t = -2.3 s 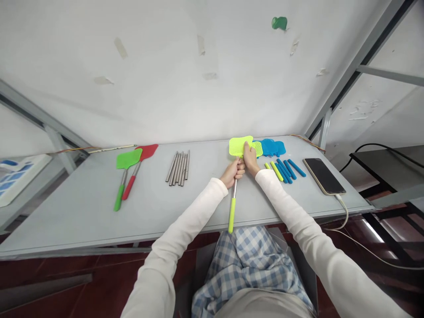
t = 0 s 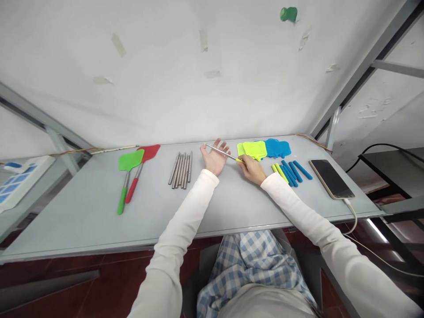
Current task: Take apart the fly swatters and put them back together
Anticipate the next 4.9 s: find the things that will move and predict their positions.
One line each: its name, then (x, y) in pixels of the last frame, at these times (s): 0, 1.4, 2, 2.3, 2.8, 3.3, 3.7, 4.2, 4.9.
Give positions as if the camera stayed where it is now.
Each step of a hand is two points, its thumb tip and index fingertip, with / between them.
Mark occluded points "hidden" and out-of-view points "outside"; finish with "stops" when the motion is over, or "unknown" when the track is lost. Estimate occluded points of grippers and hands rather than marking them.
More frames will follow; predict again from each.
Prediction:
yellow handle grip: (240, 161) (240, 163) (250, 169) (249, 174) (221, 185) (219, 171) (245, 171) (266, 168) (270, 170)
metal rod: (221, 152) (241, 135) (266, 155) (258, 159) (252, 160) (232, 164) (212, 168) (198, 169) (193, 170)
left hand: (203, 142)/(218, 140) (238, 154)/(243, 157) (250, 173)/(247, 175) (249, 174)/(246, 182) (223, 179)/(227, 183) (220, 178)/(219, 165) (225, 175)/(228, 164) (205, 174)/(209, 170) (173, 171)/(177, 163)
right hand: (238, 162)/(237, 161) (243, 152)/(236, 156) (268, 139)/(267, 154) (258, 137)/(261, 154) (248, 138)/(254, 142) unknown

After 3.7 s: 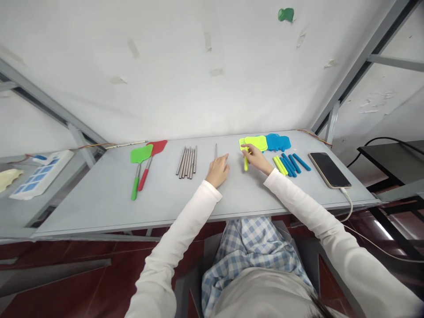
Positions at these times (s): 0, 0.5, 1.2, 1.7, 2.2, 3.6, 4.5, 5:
yellow handle grip: (246, 161) (266, 159) (269, 159) stops
metal rod: (216, 154) (203, 156) (199, 157) stops
red swatter head: (158, 147) (158, 147) (158, 147) (158, 147) (232, 129) (239, 131) (240, 136) (244, 134)
red handle grip: (143, 180) (143, 180) (143, 180) (148, 171) (204, 165) (240, 181) (246, 185) (241, 184)
metal rod: (149, 163) (149, 163) (149, 163) (152, 162) (216, 152) (241, 160) stops
left hand: (228, 166)/(231, 156) (209, 165)/(213, 162) (180, 162)/(183, 155) (153, 171)/(150, 171) (208, 164)/(207, 159) (242, 151)/(242, 153) (246, 154)/(246, 156) (244, 153)/(246, 154)
right hand: (243, 151)/(240, 148) (266, 159)/(264, 154) (260, 159)/(258, 158) (257, 162)/(254, 162) (246, 160)/(242, 158) (245, 144)/(245, 148) (243, 145)/(245, 154) (245, 142)/(245, 152)

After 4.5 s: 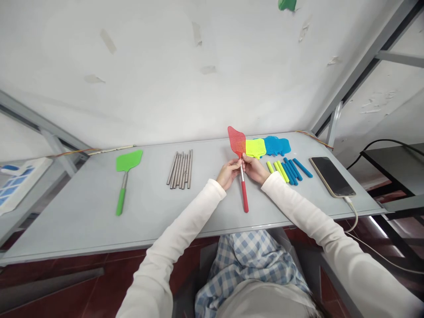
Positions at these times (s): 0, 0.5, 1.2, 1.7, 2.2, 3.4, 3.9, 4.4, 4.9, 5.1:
right hand: (240, 151)/(243, 160) (242, 149)/(242, 159) (238, 153)/(240, 161) (242, 147)/(244, 161) (241, 150)/(239, 154) (237, 155)/(240, 154) (237, 156)/(238, 149) (239, 152)/(243, 160) (236, 156)/(242, 147) (236, 154)/(241, 148)

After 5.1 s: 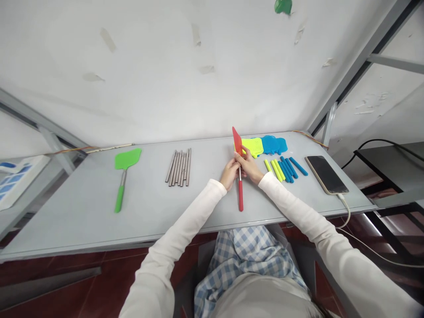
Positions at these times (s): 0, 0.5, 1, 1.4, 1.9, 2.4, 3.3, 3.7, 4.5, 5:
red swatter head: (237, 141) (245, 139) (252, 129) (247, 127) (279, 108) (264, 125) (239, 152) stops
red handle grip: (240, 195) (235, 197) (240, 211) (234, 209) (234, 240) (229, 218) (234, 168) (240, 162) (226, 167) (230, 177)
metal rod: (240, 172) (239, 169) (246, 169) (239, 175) (240, 196) (220, 178) (211, 147) (223, 147) (211, 159) (213, 155)
left hand: (244, 161)/(244, 160) (245, 156)/(240, 164) (252, 164)/(248, 173) (249, 145)/(246, 155) (249, 154)/(245, 168) (217, 151)/(216, 166) (187, 118)/(198, 133) (208, 134)/(221, 135) (200, 142)/(204, 159) (203, 134)/(210, 150)
right hand: (234, 152)/(238, 146) (244, 143)/(228, 150) (255, 129)/(243, 136) (245, 131)/(246, 146) (266, 107)/(262, 122) unknown

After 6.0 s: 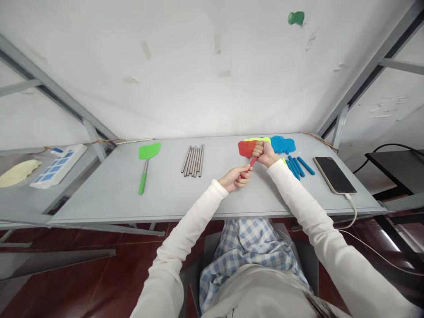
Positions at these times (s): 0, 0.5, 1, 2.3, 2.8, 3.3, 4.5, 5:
red handle grip: (251, 164) (222, 160) (220, 160) hidden hidden (275, 163) stops
metal rod: (260, 150) (265, 146) (227, 151) (201, 155) (200, 159) stops
green swatter head: (149, 151) (149, 151) (149, 151) (149, 151) (149, 151) (192, 118) (252, 141) (252, 141)
metal rod with green grip: (144, 176) (144, 176) (144, 176) (144, 176) (146, 172) (176, 148) (245, 176) (243, 177)
left hand: (251, 165)/(250, 171) (224, 164)/(223, 173) (223, 168)/(223, 162) (203, 157)/(205, 152) (159, 164)/(156, 159) (185, 148)/(186, 142) (249, 156)/(251, 158) (249, 156)/(249, 159)
right hand: (255, 145)/(264, 147) (268, 124)/(274, 131) (224, 147)/(224, 150) (270, 160)/(267, 157) (259, 165)/(256, 165) (256, 167)/(252, 166) unknown

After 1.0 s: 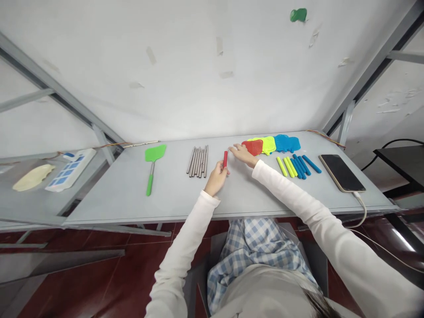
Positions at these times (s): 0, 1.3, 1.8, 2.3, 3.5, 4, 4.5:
red handle grip: (225, 160) hidden hidden (281, 163) stops
metal rod: (232, 151) (206, 155) (205, 160) stops
green swatter head: (155, 153) (155, 153) (155, 153) (197, 119) (256, 140) (256, 141) (259, 134)
metal rod with green grip: (151, 177) (151, 177) (153, 173) (182, 149) (251, 175) stops
left hand: (228, 167)/(228, 162) (207, 157)/(209, 152) (165, 166)/(162, 160) (191, 149)/(191, 143) (253, 156)/(256, 158) (253, 156)/(254, 159) (257, 150)/(255, 156)
right hand: (228, 147)/(228, 150) (275, 158)/(271, 156) (264, 164)/(261, 164) (261, 167)/(257, 166) unknown

